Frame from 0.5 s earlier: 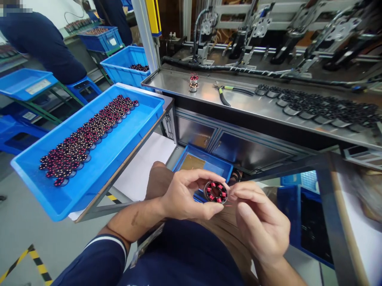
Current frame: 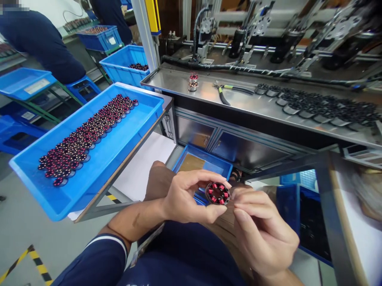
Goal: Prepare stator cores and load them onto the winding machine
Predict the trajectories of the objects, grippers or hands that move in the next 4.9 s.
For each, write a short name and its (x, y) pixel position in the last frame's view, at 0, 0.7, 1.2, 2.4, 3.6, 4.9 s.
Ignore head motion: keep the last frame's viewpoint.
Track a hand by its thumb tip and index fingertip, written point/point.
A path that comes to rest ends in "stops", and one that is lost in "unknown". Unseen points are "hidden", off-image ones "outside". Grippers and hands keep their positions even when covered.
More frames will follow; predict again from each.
stator core with red windings: (217, 193) (226, 200) (226, 196) (229, 200) (224, 200) (231, 200)
left hand: (226, 213)/(229, 184) (237, 222)/(236, 198) (240, 225)/(233, 187) (231, 219)/(225, 189) (220, 239)/(220, 194) (224, 181)/(238, 222)
right hand: (233, 209)/(236, 212) (233, 211)/(232, 214) (235, 205)/(236, 204) (244, 202)/(242, 206) (237, 201)/(236, 204) (246, 203)/(244, 206)

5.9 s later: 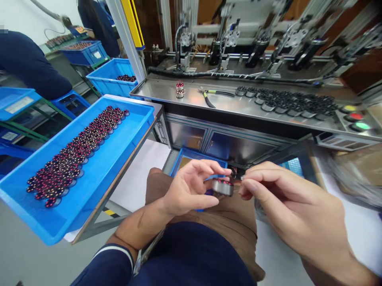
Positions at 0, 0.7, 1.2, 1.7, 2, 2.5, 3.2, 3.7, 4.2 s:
stator core with red windings: (222, 186) (223, 183) (221, 174) (222, 176) (230, 186) (225, 189) (225, 193) (190, 179) (157, 164)
left hand: (221, 208)/(212, 174) (226, 207)/(208, 179) (224, 192)/(214, 173) (222, 193)/(213, 177) (230, 210)/(220, 162) (232, 205)/(234, 178) (230, 207)/(242, 186) (197, 194)/(198, 174) (163, 172)/(162, 156)
right hand: (245, 180)/(244, 191) (246, 180)/(242, 188) (242, 186)/(241, 196) (249, 188)/(222, 189) (230, 196)/(226, 179) (237, 203)/(239, 195) (237, 207)/(245, 194) (227, 118)/(230, 113) (203, 99)/(209, 97)

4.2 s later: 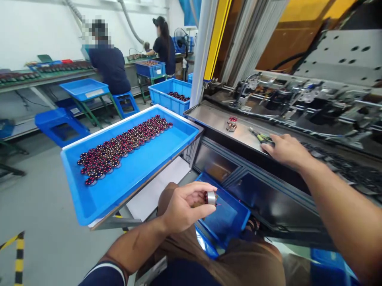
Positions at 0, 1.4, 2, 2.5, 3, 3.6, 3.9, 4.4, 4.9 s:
stator core with red windings: (209, 199) (264, 237) (261, 237) (262, 243) (267, 250) (269, 252) (266, 248) (263, 245) (267, 251)
green and black wire cutters: (263, 139) outside (270, 284) outside (269, 284) (272, 284) (280, 275) outside outside
left hand: (217, 212)/(215, 191) (274, 257)/(270, 229) (270, 257)/(271, 229) (264, 252)/(275, 242) (269, 258)/(280, 251) (273, 267)/(283, 259) (270, 266)/(278, 252) (260, 260)/(280, 254) (260, 261)/(282, 250)
right hand: (257, 141)/(265, 140) outside/(268, 266) outside/(265, 264) outside/(266, 264) outside/(268, 266) outside/(272, 265) outside/(278, 256) outside outside

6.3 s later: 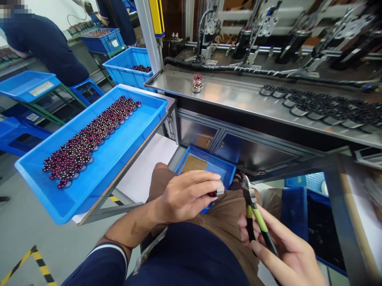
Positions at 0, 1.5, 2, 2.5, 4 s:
stator core with red windings: (217, 189) (102, 155) (95, 155) hidden hidden
green and black wire cutters: (254, 212) hidden hidden (226, 89) (233, 91)
stator core with copper windings: (197, 87) (197, 87) (197, 87) (197, 87) (205, 163)
left hand: (214, 198)/(222, 187) (104, 159)/(100, 142) (102, 154)/(99, 152) (103, 141)/(100, 134) (208, 181)/(190, 142)

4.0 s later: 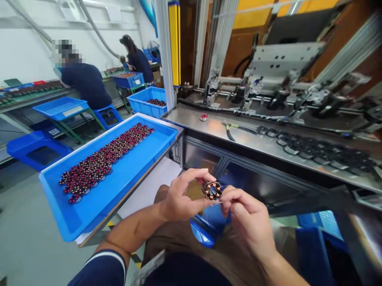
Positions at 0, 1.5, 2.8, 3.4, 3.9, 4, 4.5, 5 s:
stator core with copper windings: (213, 190) (231, 224) (232, 229) (232, 231) (227, 223) (228, 225) (229, 229) (230, 229)
left hand: (216, 207)/(204, 173) (236, 248)/(232, 197) (241, 247)/(242, 217) (242, 245)/(245, 221) (239, 246)/(239, 214) (239, 245)/(239, 214) (236, 252)/(237, 220) (239, 250)/(239, 220)
right hand: (229, 200)/(221, 205) (243, 251)/(252, 272) (242, 237)/(246, 235) (248, 225)/(248, 231) (246, 234)/(245, 241) (245, 234)/(244, 238) (248, 242)/(247, 233) (241, 247)/(241, 247)

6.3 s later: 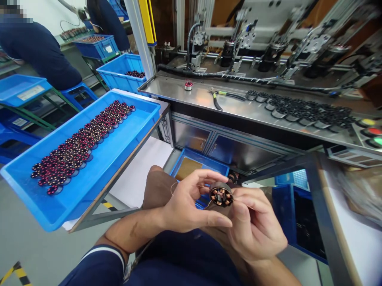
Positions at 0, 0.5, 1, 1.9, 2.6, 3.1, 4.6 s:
stator core with copper windings: (221, 196) (223, 190) (225, 201) (222, 204) (228, 204) (230, 208) (221, 195)
left hand: (233, 233)/(221, 182) (217, 206)/(225, 189) (226, 211)/(222, 197) (218, 224)/(217, 188) (228, 218)/(231, 193) (228, 219)/(235, 197) (230, 209)/(230, 193)
right hand: (234, 202)/(233, 203) (238, 197)/(237, 200) (239, 206)/(236, 207) (234, 204)/(233, 206) (239, 216)/(250, 192) (238, 223)/(244, 205) (250, 202)/(251, 205)

